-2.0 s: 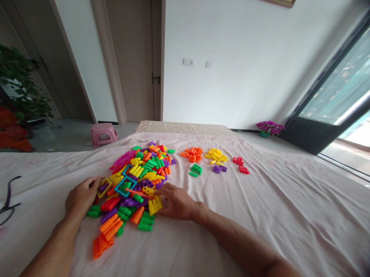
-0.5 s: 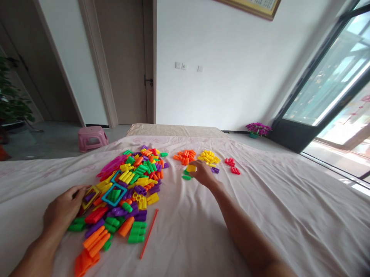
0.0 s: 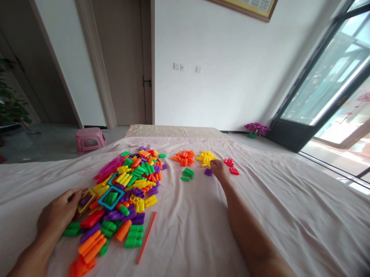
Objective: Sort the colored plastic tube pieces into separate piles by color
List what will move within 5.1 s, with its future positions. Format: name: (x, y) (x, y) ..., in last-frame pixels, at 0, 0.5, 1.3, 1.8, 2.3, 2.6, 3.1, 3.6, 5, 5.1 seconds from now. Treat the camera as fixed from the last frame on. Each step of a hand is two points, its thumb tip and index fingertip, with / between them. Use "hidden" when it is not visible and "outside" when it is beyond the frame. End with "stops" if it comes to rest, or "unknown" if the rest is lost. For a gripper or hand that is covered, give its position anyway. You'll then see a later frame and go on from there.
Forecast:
yellow double tube piece: (150, 202) (150, 202) (150, 202) (158, 201) (202, 159) hidden hidden hidden hidden hidden
purple tube piece: (152, 192) (152, 192) (152, 192) (152, 192) (152, 192) (152, 192) (154, 194) (160, 200) (207, 177) (207, 177)
right hand: (212, 164)/(211, 164) (207, 165)/(204, 164) (157, 199)/(155, 192) (161, 205)/(157, 198) (202, 163)/(203, 158) (192, 167)/(188, 166) (161, 201)/(156, 198) (157, 211)/(155, 201) (157, 194)/(153, 182) (158, 193)/(154, 184)

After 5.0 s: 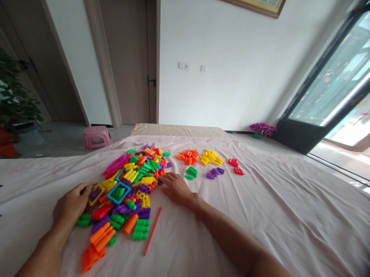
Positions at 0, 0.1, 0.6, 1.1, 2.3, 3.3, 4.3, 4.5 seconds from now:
purple tube piece: hidden (161, 186) (161, 184) (164, 188) (216, 175) hidden hidden hidden
right hand: (162, 191)/(158, 179) (163, 190)/(160, 182) (162, 189)/(161, 182) (164, 193)/(165, 186) (150, 198)/(148, 183) (211, 170)/(210, 167) (138, 217)/(141, 197) (139, 211)/(148, 208)

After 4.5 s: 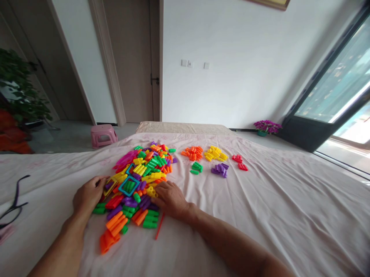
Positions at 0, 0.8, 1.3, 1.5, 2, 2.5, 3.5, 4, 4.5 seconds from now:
yellow triple tube piece: (154, 192) (214, 162) (213, 166) (213, 166) (213, 166) hidden hidden hidden hidden
yellow tube block: (149, 191) (149, 191) (149, 191) (149, 191) (166, 195) (203, 159) (206, 160) (206, 153) hidden
right hand: (149, 201)/(157, 199) (218, 166)/(218, 168) (192, 171)/(187, 169) (169, 192)/(164, 186) (167, 201)/(161, 195) (204, 163)/(203, 158) (210, 165)/(206, 163) (213, 158)/(210, 154) (213, 160)/(208, 155)

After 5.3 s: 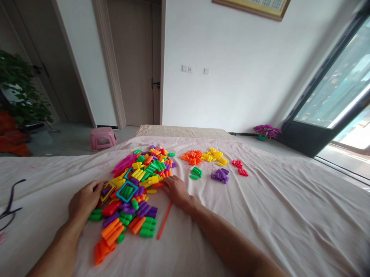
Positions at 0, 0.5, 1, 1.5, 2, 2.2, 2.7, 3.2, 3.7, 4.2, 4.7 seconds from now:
orange tube piece: (158, 185) (183, 165) (192, 158) hidden hidden hidden hidden hidden hidden hidden hidden
small yellow tube piece: hidden (162, 186) (162, 186) (159, 190) (190, 164) (208, 159) hidden hidden hidden hidden hidden
single yellow tube piece: hidden (158, 185) (158, 185) (158, 193) (164, 195) (164, 195) (164, 195) (164, 194) (200, 162) hidden hidden
left hand: (103, 181)/(103, 184) (104, 181)/(104, 184) (104, 181)/(104, 184) (104, 181)/(103, 184) (105, 181)/(103, 184) (104, 182)/(103, 184) (104, 182)/(103, 184) (104, 182)/(103, 184) (104, 182)/(103, 184) (109, 180)/(110, 174) (128, 227)/(126, 191)
right hand: (162, 187)/(161, 185) (185, 169)/(184, 171) (191, 167)/(188, 162) (157, 197)/(155, 189) (188, 166)/(187, 166) (207, 161)/(206, 158) (200, 164)/(198, 161) (167, 198)/(165, 193) (202, 164)/(202, 163) (184, 174)/(181, 172) (153, 196)/(158, 191)

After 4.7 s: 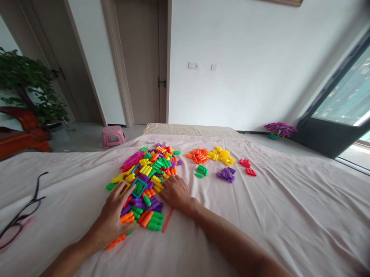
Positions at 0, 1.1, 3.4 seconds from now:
blue square frame: (139, 188) (166, 180) (166, 180)
left hand: (136, 220)/(133, 186) (108, 176)/(108, 175) (120, 177)/(119, 176)
right hand: (159, 193)/(163, 188) (208, 158)/(205, 164) (181, 183)/(179, 178)

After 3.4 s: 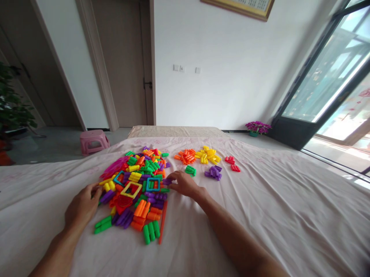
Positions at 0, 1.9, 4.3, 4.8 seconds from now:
purple tube piece: (168, 182) (206, 167) stops
green tube piece: hidden hidden (164, 178) (185, 163)
right hand: (169, 186)/(167, 180) (179, 181)/(175, 180) (166, 182)/(163, 175) (188, 166)/(184, 162)

